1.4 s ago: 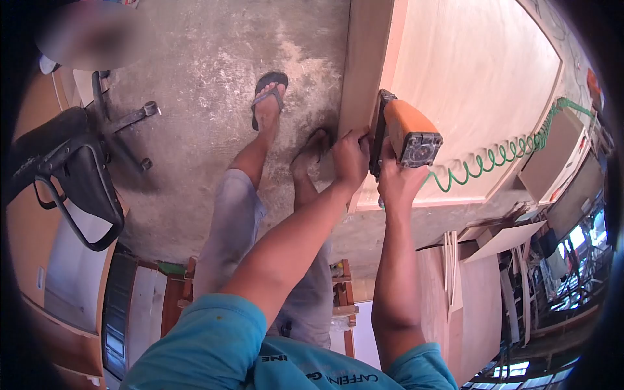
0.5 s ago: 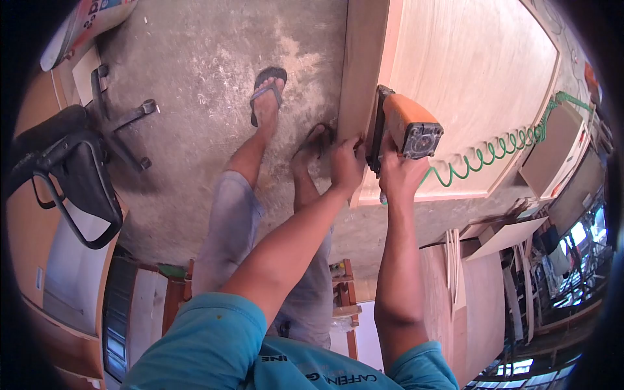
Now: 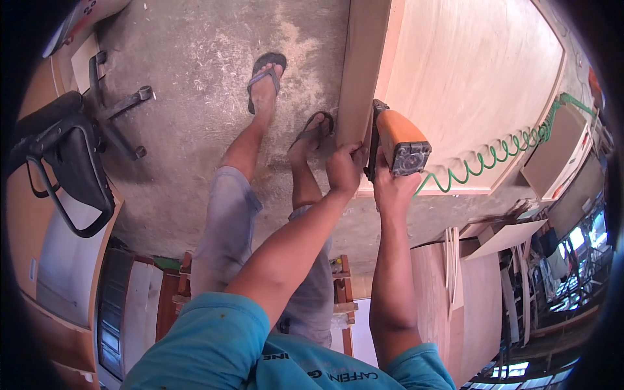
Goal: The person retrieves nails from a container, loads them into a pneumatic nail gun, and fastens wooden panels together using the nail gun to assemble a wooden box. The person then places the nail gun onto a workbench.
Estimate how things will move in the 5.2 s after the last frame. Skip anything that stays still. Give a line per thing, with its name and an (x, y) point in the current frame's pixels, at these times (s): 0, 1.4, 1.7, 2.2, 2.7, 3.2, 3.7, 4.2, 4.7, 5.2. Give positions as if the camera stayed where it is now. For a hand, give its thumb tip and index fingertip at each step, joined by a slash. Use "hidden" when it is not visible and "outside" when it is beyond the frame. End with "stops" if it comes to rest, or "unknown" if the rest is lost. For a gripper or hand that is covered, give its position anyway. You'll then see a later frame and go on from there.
orange pneumatic nail gun: (400, 139) (386, 171) (386, 172) (384, 176) (377, 192) (376, 195) (371, 205) stops
left hand: (363, 150)/(360, 145) (358, 168)/(354, 162) (358, 168)/(355, 162) (355, 174)/(353, 167) (354, 185)/(350, 179) (351, 184)/(348, 180) (347, 200)/(345, 188) (350, 201)/(349, 185) (354, 204)/(348, 183) (350, 213)/(349, 191)
right hand: (380, 155)/(390, 149) (372, 185)/(381, 176) (371, 186)/(380, 177) (369, 190)/(377, 182) (363, 206)/(370, 199) (363, 207)/(370, 198) (359, 216)/(365, 217) (358, 217)/(365, 211) stops

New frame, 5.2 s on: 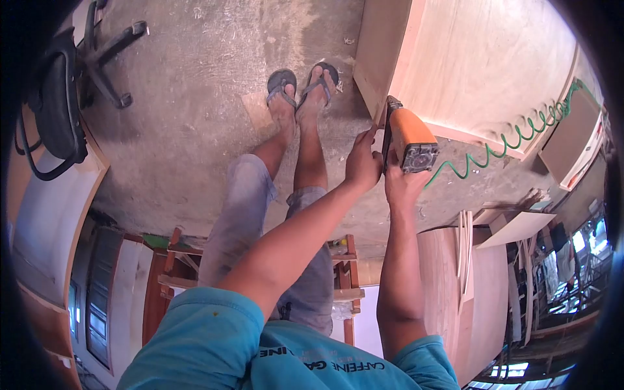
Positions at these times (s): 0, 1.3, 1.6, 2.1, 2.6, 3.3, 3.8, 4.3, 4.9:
orange pneumatic nail gun: (410, 136) (411, 143) (411, 142) (395, 160) (573, 235) hidden hidden hidden hidden
green coiled air hose: (515, 138) (515, 138) (515, 138) (509, 138) (556, 115) hidden hidden hidden hidden
left hand: (374, 155)/(373, 126) (375, 128)/(377, 133) (344, 127)/(342, 130) (292, 143)/(292, 140) (70, 182)/(76, 176) unknown
right hand: (394, 151)/(406, 138) (393, 152)/(402, 147) (394, 151)/(402, 151) (387, 177)/(399, 165) (558, 260)/(592, 195) unknown

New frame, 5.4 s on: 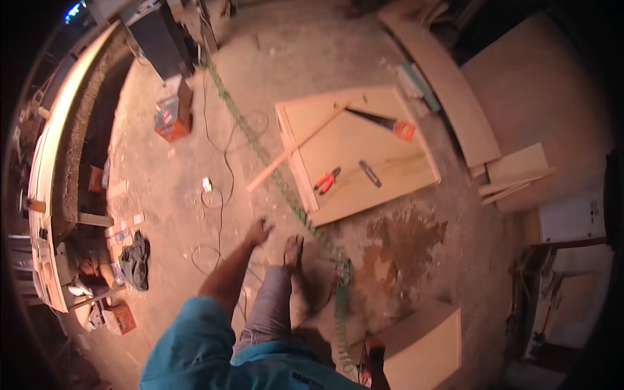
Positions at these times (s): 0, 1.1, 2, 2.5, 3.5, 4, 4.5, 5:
orange pneumatic nail gun: (371, 355) (388, 306) (385, 315) (387, 309) (535, 297) hidden (567, 195) (582, 200)
green coiled air hose: (341, 263) (345, 269) (345, 269) (345, 269) (363, 290) (378, 246) (423, 271) (441, 254)
long thin wooden strip: (297, 146) (386, 174) (376, 199) (379, 200) (385, 199) stops
left hand: (274, 227)/(264, 220) (325, 209)/(322, 199) (352, 211)/(354, 200) (350, 212)/(354, 204) (367, 266)/(356, 252) (385, 219)/(391, 222) (454, 271)/(448, 276) (466, 258)/(462, 259)
right hand: (370, 348)/(374, 349) (380, 311)/(387, 309) (376, 320)/(381, 318) (379, 310)/(383, 313) (539, 296)/(545, 287) unknown

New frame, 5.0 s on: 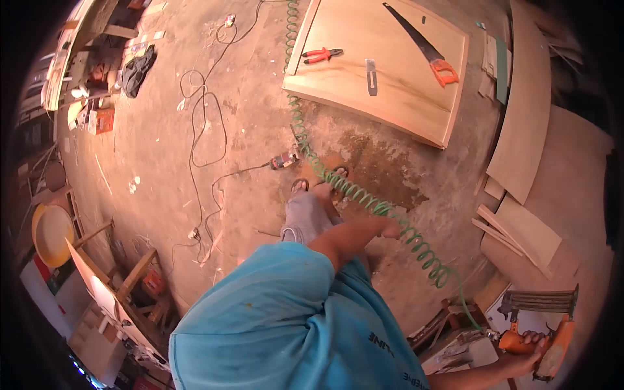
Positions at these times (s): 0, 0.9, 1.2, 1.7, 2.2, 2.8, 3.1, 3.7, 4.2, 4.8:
orange pneumatic nail gun: (546, 334) (437, 202) (444, 198) (455, 162) (418, 143) (501, 177) (488, 181) (479, 202) (480, 186) (466, 155)
green coiled air hose: (380, 208) (318, 171) (328, 152) (329, 116) (345, 148) (389, 127) (401, 140) (413, 162) (403, 142) (414, 150)
long thin wooden strip: (366, 109) (366, 109) (366, 109) (366, 109) (366, 109) (374, 118) (388, 119) (409, 121) (391, 118) (402, 123)
left hand: (395, 233)/(393, 231) (311, 153)/(306, 150) (329, 154)/(324, 151) (291, 117)/(285, 118) (337, 97)/(326, 92) (436, 138)/(440, 134) (437, 141)/(442, 138) stops
right hand: (545, 339)/(542, 336) (436, 201)/(437, 200) (443, 199)/(444, 198) (451, 166)/(453, 168) (414, 152)/(417, 150) (495, 180)/(494, 179) (485, 183)/(484, 182) (475, 203)/(475, 203) (476, 191)/(475, 189) (462, 161)/(464, 160)

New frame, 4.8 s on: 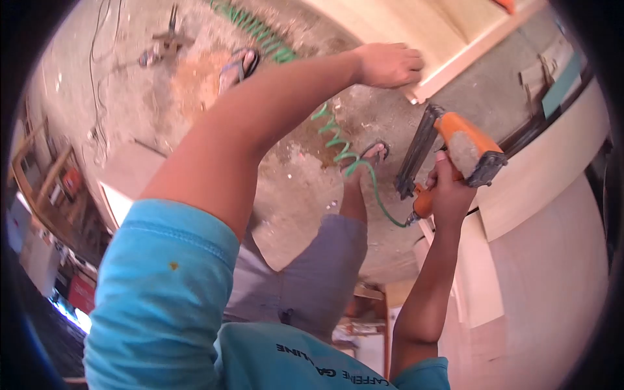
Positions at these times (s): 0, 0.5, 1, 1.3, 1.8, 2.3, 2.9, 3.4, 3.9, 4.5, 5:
orange pneumatic nail gun: (458, 148) (450, 132) (444, 124) (442, 125) (441, 122) (439, 120) (426, 104) (432, 111) (441, 110) (442, 110) (447, 115)
green coiled air hose: (288, 60) (337, 130) (280, 91) stops
long thin wooden strip: (336, 15) (372, 31) (368, 32) (402, 73) (396, 62) (394, 60) (356, 24) (359, 25) (363, 22) (358, 15) (354, 19)
left hand: (406, 83)/(409, 78) (406, 82)/(411, 77) (411, 82)/(411, 76) (389, 56)/(398, 49) (373, 44)/(374, 39) (374, 43)/(375, 38) (318, 6)/outside (334, 6)/outside (338, 4)/outside outside outside
right hand: (439, 155)/(446, 154) (431, 139)/(442, 131) (430, 130)/(434, 129) (426, 129)/(428, 132) (423, 126)/(425, 130) (420, 123)/(421, 127) (407, 110)/(412, 111) (411, 115)/(414, 118) (421, 114)/(419, 122) (417, 120)/(420, 119) (416, 129)/(423, 117)

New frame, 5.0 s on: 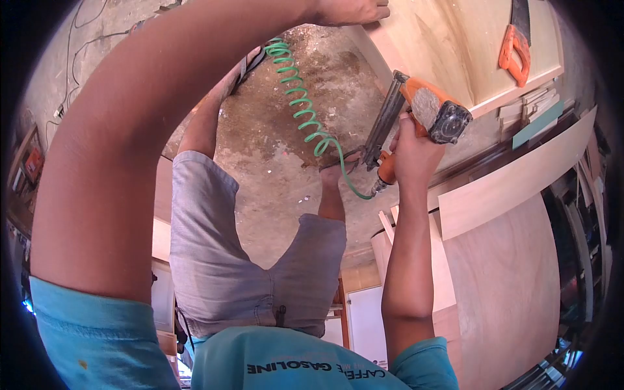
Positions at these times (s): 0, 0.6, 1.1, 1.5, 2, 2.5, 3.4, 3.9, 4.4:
orange pneumatic nail gun: (427, 110) (428, 111) (428, 86) (430, 81) (435, 77) (432, 53) (419, 17) outside outside
long thin wooden strip: (376, 37) (375, 37) outside stops
left hand: (366, 14)/(368, 9) (367, 16)/(367, 10) outside outside outside outside outside unknown
right hand: (405, 115)/(410, 110) (409, 117)/(414, 114) (406, 94)/(410, 90) (406, 90)/(410, 87) (413, 83)/(419, 80) (407, 63)/(413, 64) (390, 22)/(400, 23) outside outside

